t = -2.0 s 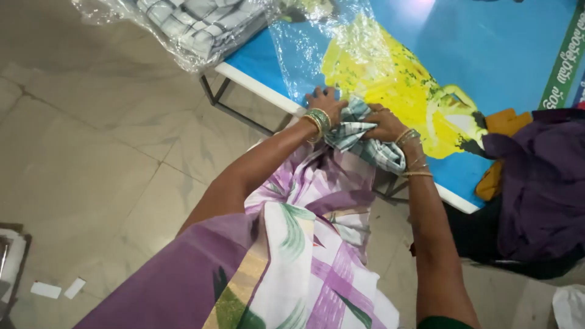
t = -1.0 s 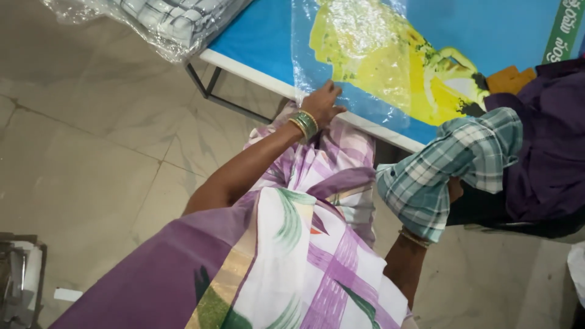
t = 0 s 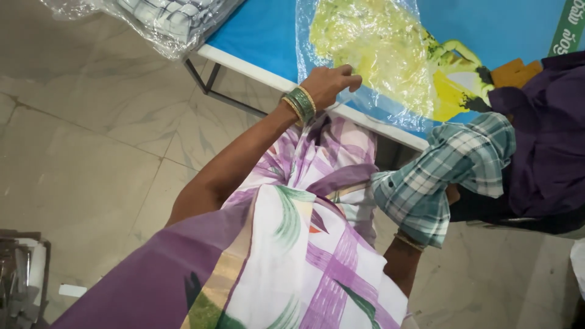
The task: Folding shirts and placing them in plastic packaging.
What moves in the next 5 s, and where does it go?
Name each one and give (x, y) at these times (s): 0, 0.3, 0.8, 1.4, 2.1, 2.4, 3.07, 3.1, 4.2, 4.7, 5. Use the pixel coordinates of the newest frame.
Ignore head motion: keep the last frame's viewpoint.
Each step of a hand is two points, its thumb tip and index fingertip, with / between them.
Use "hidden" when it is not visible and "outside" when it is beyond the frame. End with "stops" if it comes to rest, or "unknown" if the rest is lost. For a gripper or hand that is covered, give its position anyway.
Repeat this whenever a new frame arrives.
teal plaid shirt: (441, 172) (437, 173) (436, 171) (393, 155) (396, 95) (393, 96) (388, 84) (387, 84) (394, 89) (386, 88) (386, 81)
clear plastic bag: (366, 53) (347, 46) (373, 46) (390, 67) (399, 90) (390, 101) (387, 100) (386, 100) (390, 105) (377, 103) (381, 92)
left hand: (337, 85)/(352, 87) (334, 128)/(348, 91) (350, 79)/(347, 79) (375, 93)/(379, 92) (406, 181)/(408, 174) (363, 174)/(395, 145) (349, 163)/(373, 149) (349, 163)/(373, 148) (316, 117)/(348, 115) (299, 76)/(307, 70) (332, 100)/(333, 58)
right hand: (413, 235)/(414, 223) (416, 249)/(418, 237) (397, 168)/(400, 159) (390, 155)/(393, 146) (383, 94)/(407, 87) (351, 125)/(371, 91) (349, 101)/(364, 78) (350, 102)/(365, 79) (428, 168)/(449, 143) (418, 161)/(422, 152) (398, 143)/(440, 120)

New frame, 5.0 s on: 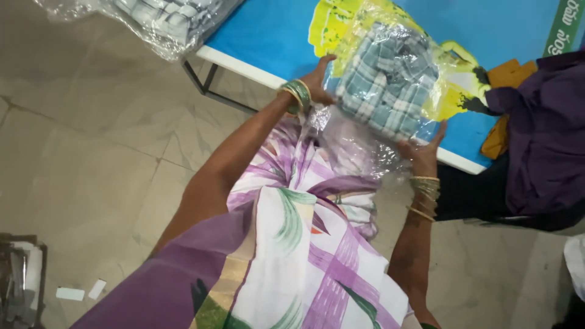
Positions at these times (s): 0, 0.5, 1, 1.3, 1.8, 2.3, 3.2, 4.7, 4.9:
teal plaid shirt: (388, 80) (406, 56) (375, 70) (368, 69) (366, 73) (356, 68) (356, 68) hidden outside
clear plastic bag: (382, 91) (404, 58) (375, 71) (369, 71) (364, 75) (354, 69) (354, 69) hidden (195, 4)
left hand: (333, 100)/(334, 57) (349, 54)/(367, 31) (312, 80)/(316, 85) (294, 91)/(303, 90) (345, 129)/(339, 130) (331, 125)/(334, 132) (337, 110)/(332, 116) unknown
right hand: (400, 143)/(442, 120) (417, 118)/(444, 87) (407, 130)/(413, 112) (413, 130)/(412, 107) (399, 149)/(399, 132) outside unknown

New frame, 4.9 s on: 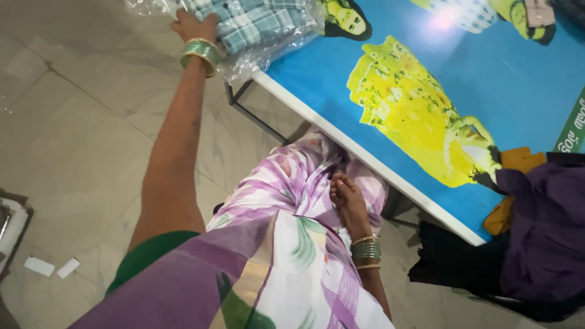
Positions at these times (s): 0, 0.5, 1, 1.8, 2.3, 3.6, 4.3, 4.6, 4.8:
teal plaid shirt: (256, 14) outside outside (245, 11) stops
clear plastic bag: (258, 20) (241, 2) outside (245, 19) stops
dark purple shirt: (546, 228) (546, 228) (546, 228) (549, 222) (547, 215) hidden (422, 108) (427, 115) (421, 113)
left hand: (217, 18)/(195, 14) outside outside (322, 108)/(327, 83) (318, 100)/(325, 80) (319, 98)/(325, 79) (319, 100)/(329, 81) (317, 100)/(324, 87) (312, 98)/(321, 86)
right hand: (339, 182)/(335, 177) (339, 178)/(335, 173) (336, 175)/(332, 171) (497, 234)/(541, 239) (528, 233)/(573, 243) unknown

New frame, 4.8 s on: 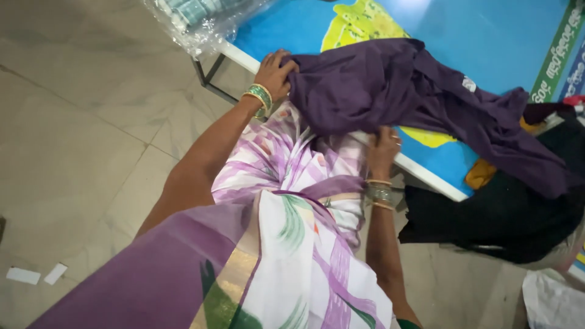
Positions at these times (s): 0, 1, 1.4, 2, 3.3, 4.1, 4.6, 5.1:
dark purple shirt: (402, 91) (396, 110) (370, 110) (376, 128) (401, 173) (451, 199) (431, 204) (391, 92)
left hand: (287, 82)/(295, 68) (290, 87)/(299, 62) (305, 97)/(317, 61) (346, 184)/(359, 163) (366, 151)/(389, 153) (364, 178)/(396, 151) (357, 178)/(377, 151) (356, 141)/(374, 107)
right hand: (371, 135)/(379, 126) (395, 135)/(414, 121) (330, 136)/(344, 119) (370, 168)/(373, 158) (462, 183)/(467, 169) unknown

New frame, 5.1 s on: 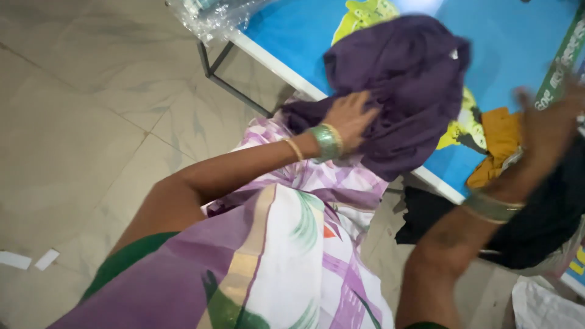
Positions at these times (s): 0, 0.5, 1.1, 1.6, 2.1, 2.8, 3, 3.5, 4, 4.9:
dark purple shirt: (400, 91) (396, 86) (391, 93) (374, 101) (364, 105) (359, 105) stops
left hand: (358, 140)/(378, 108) (320, 156)/(323, 138) (335, 133)/(348, 121) (356, 129)/(371, 108) (344, 98)/(346, 95) (352, 97)/(349, 92) (354, 94)/(350, 89) (348, 86)/(348, 86) (354, 104)/(353, 99) (363, 118)/(360, 112)
right hand: (518, 91)/(551, 72) (379, 143)/(394, 132) (373, 145)/(389, 133) (390, 160)/(389, 145) (408, 162)/(407, 155) (411, 123)/(411, 125) (395, 127)/(397, 127) (406, 126)/(404, 130) (399, 130)/(406, 127) (368, 126)/(364, 121)

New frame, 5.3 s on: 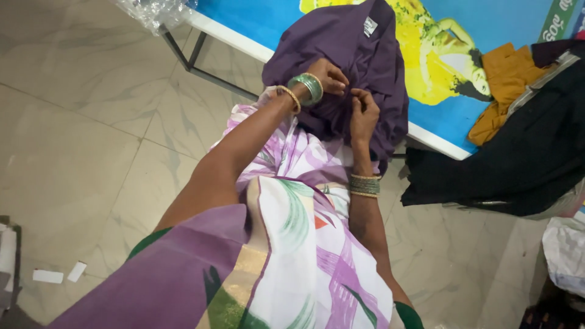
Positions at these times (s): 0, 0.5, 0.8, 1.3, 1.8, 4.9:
dark purple shirt: (343, 73) (341, 74) (342, 69) (342, 72) (337, 72) (374, 41)
right hand: (355, 97)/(353, 91) (363, 93)/(361, 89) (388, 70)/(391, 67) (346, 84)/(350, 77) (348, 85)/(354, 77) (458, 67)/(486, 56)

